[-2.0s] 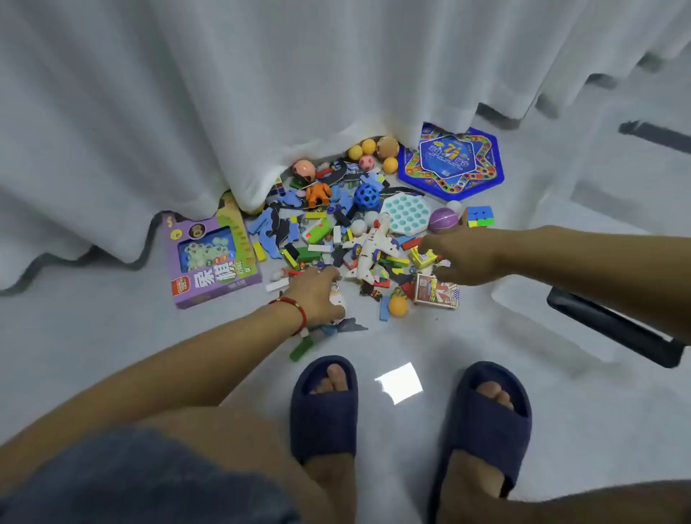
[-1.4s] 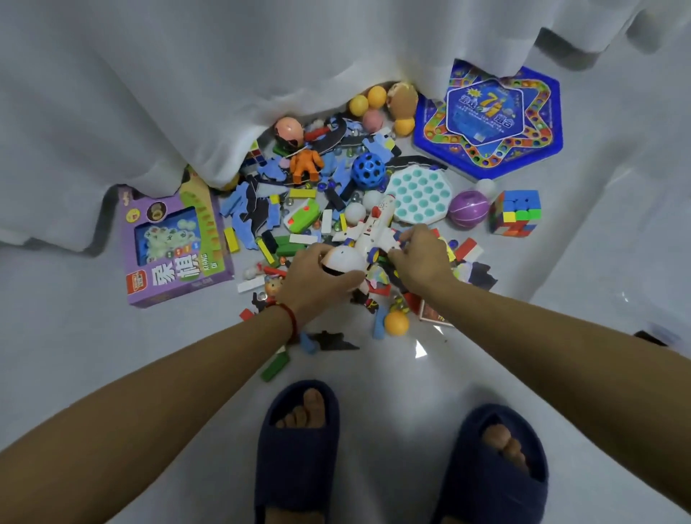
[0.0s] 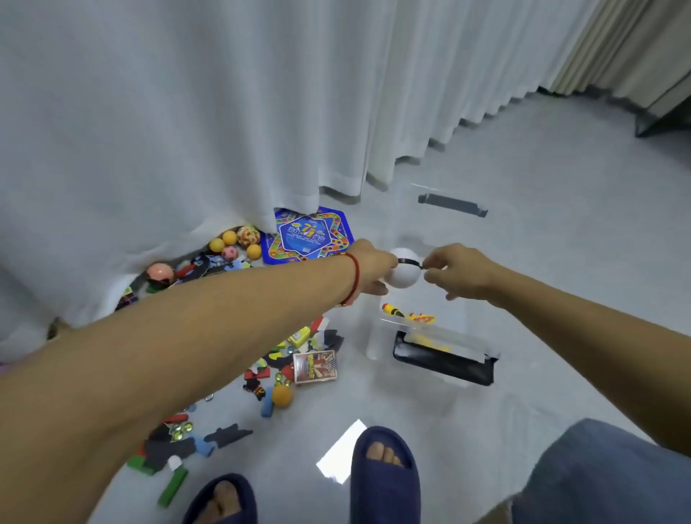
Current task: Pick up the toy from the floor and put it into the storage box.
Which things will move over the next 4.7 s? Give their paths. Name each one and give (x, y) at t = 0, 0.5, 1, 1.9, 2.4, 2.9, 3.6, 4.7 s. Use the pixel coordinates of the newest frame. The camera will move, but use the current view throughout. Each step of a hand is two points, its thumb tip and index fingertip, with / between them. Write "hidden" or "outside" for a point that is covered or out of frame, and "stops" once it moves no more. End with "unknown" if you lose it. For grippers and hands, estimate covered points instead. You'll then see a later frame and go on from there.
white ball with black band: (403, 268) (429, 296) (458, 326) stops
playing card box: (315, 366) (315, 366) (309, 364) (393, 316) (432, 293) stops
orange ping-pong ball: (282, 395) (282, 395) (286, 400) hidden hidden (393, 267) stops
purple ball: (312, 295) (312, 295) (312, 295) (312, 295) (314, 297) (295, 285) (454, 307) (454, 307)
bright stickerless puzzle cube: (339, 287) (339, 287) (339, 287) (339, 287) (345, 282) (329, 275) (455, 281) (455, 268)
left hand: (399, 259)/(383, 257) (254, 327)/(254, 317) (287, 403)/(288, 375) (309, 297)/(311, 281) (310, 307)/(310, 276) (313, 291)/(298, 265) (378, 278)/(373, 264) (238, 303)/(227, 286)
right hand: (432, 271)/(424, 268) (319, 319)/(313, 313) (318, 375)/(315, 348) (409, 269)/(396, 268) (324, 300)/(333, 268) (303, 298)/(334, 261) (458, 272)/(452, 277) (291, 296)/(300, 288)

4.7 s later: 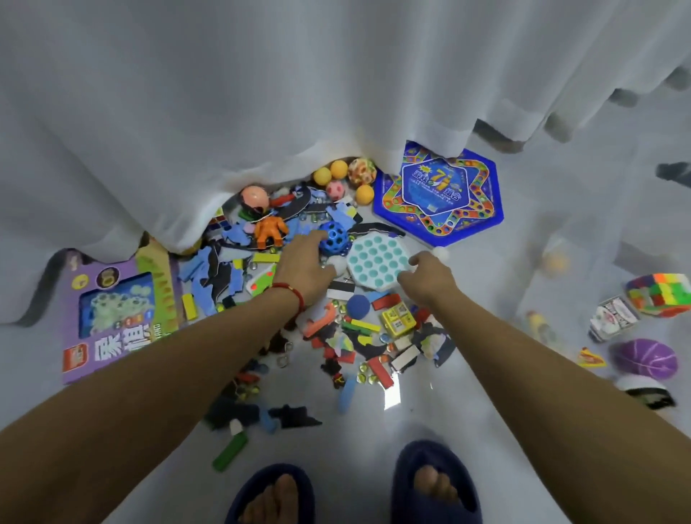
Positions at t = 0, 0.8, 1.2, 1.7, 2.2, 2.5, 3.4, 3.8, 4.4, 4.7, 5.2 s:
blue ball with holes: (333, 238) (425, 225) (618, 280) (524, 367) stops
mint pop-it toy: (378, 260) (501, 194) (577, 270) stops
peach round toy: (255, 199) (255, 199) (255, 199) (255, 199) (253, 193) (302, 204) outside outside hidden hidden hidden
patterned knobbly ball: (362, 172) (362, 172) (362, 172) (362, 172) (358, 170) (359, 170) outside hidden hidden hidden hidden
small yellow cube: (397, 319) (397, 319) (397, 319) (397, 319) (397, 319) (397, 319) (397, 319) (397, 319) (387, 316) (335, 309) (345, 305)
left hand: (333, 265)/(324, 237) (491, 246)/(449, 219) outside/(643, 264) (241, 281)/(232, 267) (256, 223)/(260, 195) (258, 202)/(260, 186) outside/(686, 240) (401, 288)/(408, 275) (244, 337)/(252, 321) (274, 308)/(277, 290) (276, 246)/(275, 211)
right hand: (401, 273)/(413, 262) (608, 247)/(643, 231) outside (403, 270)/(392, 250) (357, 198)/(357, 174) (358, 178)/(360, 157) outside (607, 308)/(577, 293) (383, 334)/(387, 304) (323, 324)/(327, 295) (316, 332)/(304, 298)

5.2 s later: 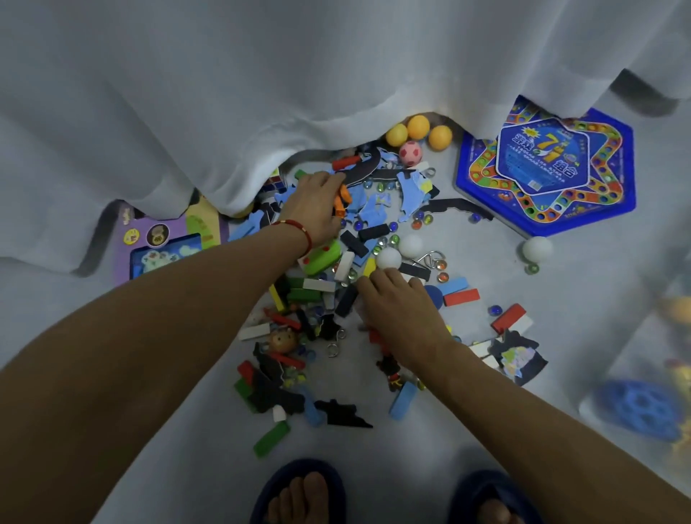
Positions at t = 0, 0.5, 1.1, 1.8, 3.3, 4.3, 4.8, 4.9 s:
small yellow cube: (419, 298) (437, 296) outside hidden hidden hidden hidden hidden
orange toy figure: (340, 199) (346, 193) outside outside outside outside outside hidden
orange and grey toy: (380, 297) (383, 281) outside hidden hidden hidden outside outside
large yellow ball: hidden hidden hidden hidden (264, 205) outside outside outside
white-edged puzzle cube: hidden hidden hidden hidden (281, 180) outside outside outside
left hand: (336, 217)/(338, 175) (360, 215)/(347, 176) unknown
right hand: (374, 322)/(365, 282) (404, 291)/(421, 279) outside (662, 347)/(630, 336) (273, 197)/(277, 153) unknown

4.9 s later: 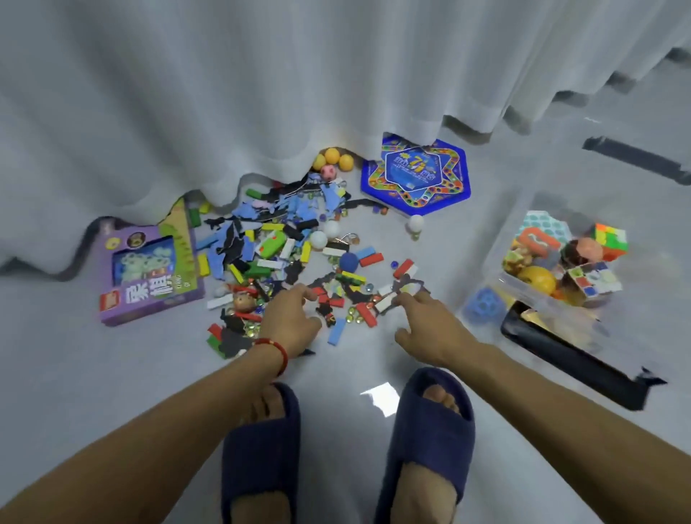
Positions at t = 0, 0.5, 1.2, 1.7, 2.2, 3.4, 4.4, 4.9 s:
small dark blue ball: (349, 261) (341, 253) (438, 233) (570, 206) hidden hidden hidden hidden
pair of white ping-pong balls: (325, 234) (325, 234) (398, 216) (491, 193) hidden hidden hidden hidden
white ping-pong ball: (416, 223) (416, 223) (422, 224) (583, 187) hidden (612, 307) stops
blue block with small toy pieces: (335, 327) (335, 327) (335, 327) (335, 327) (335, 327) (336, 310) (354, 285) (580, 251)
handful of blocks and puzzle pieces: hidden hidden (400, 294) (400, 294) (400, 294) (394, 283) (400, 267) (644, 262)
left hand: (316, 321)/(316, 301) (300, 285)/(298, 267) (341, 225)/(346, 212) (497, 174)/(501, 156) (382, 258)/(395, 248) (332, 318)/(335, 290) (359, 281)/(355, 276) (567, 226)/(576, 200)
right hand: (399, 330)/(395, 302) (341, 262)/(340, 247) (407, 221)/(427, 214) (601, 173)/(591, 168) (503, 250)/(485, 241) (371, 307)/(375, 290) (414, 257)/(405, 251) (659, 251)/(653, 235)

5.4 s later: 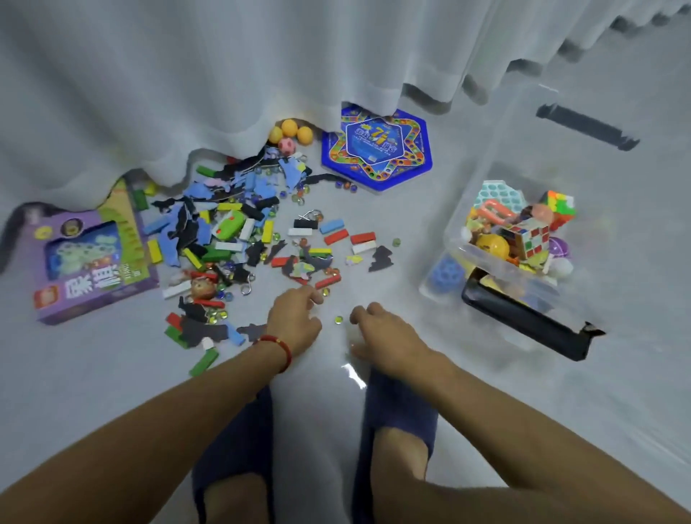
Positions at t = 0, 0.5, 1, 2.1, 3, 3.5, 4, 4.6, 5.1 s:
green block with small pieces: (204, 362) (204, 362) (205, 357) (274, 300) hidden hidden hidden hidden hidden
red block with marbles: (327, 281) (327, 281) (327, 281) (326, 288) (566, 265) hidden hidden hidden hidden
dark puzzle piece with coloured blocks: (197, 331) (197, 331) (197, 331) (197, 331) (197, 331) (197, 331) (204, 330) (221, 340) (227, 338)
left hand: (314, 320)/(321, 303) (259, 326)/(255, 309) (220, 358)/(208, 338) (287, 305)/(282, 295) (480, 159)/(485, 154) (197, 325)/(191, 318) (219, 336)/(191, 311) (225, 344)/(205, 329) (221, 354)/(207, 328)
right hand: (354, 343)/(356, 319) (327, 318)/(322, 315) (283, 313)/(287, 313) (325, 287)/(329, 264) (599, 186)/(587, 195) (300, 280)/(291, 270) (213, 336)/(216, 310) (226, 338)/(222, 319) (228, 341)/(232, 314)

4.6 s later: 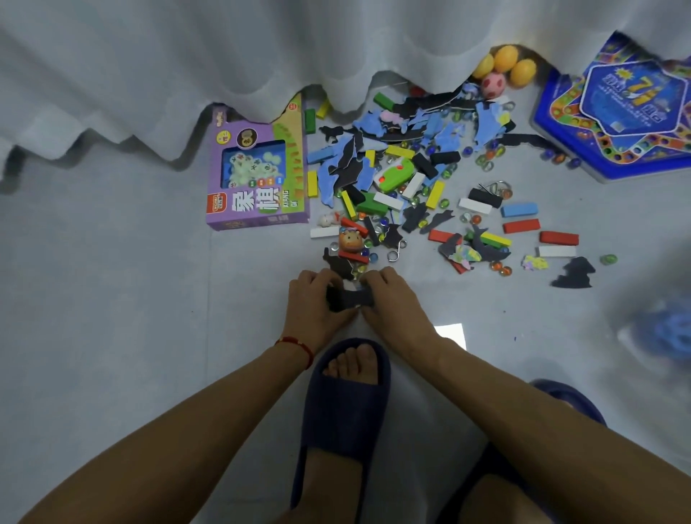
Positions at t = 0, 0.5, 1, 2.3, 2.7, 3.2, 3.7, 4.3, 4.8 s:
dark puzzle piece with coloured blocks: (350, 297) (354, 295) (412, 276) outside stops
puzzle piece with yellow and green blocks: (490, 245) (490, 245) (490, 245) (490, 245) (474, 244) (481, 240) (479, 236) (575, 266) (571, 355)
left hand: (357, 307)/(342, 285) (351, 317)/(343, 283) (412, 300)/(421, 278) (448, 282)/(452, 253) (469, 269)/(469, 233) (463, 262)/(466, 231) (447, 272)/(457, 252) (428, 266)/(442, 257) (475, 399)/(481, 371)
right hand: (360, 302)/(361, 280) (361, 306)/(371, 278) (431, 288)/(430, 276) (549, 296)/(548, 265) (472, 256)/(478, 222) (489, 250)/(486, 236) (485, 242)/(485, 222) (568, 254)/(557, 261) (559, 360)/(567, 348)

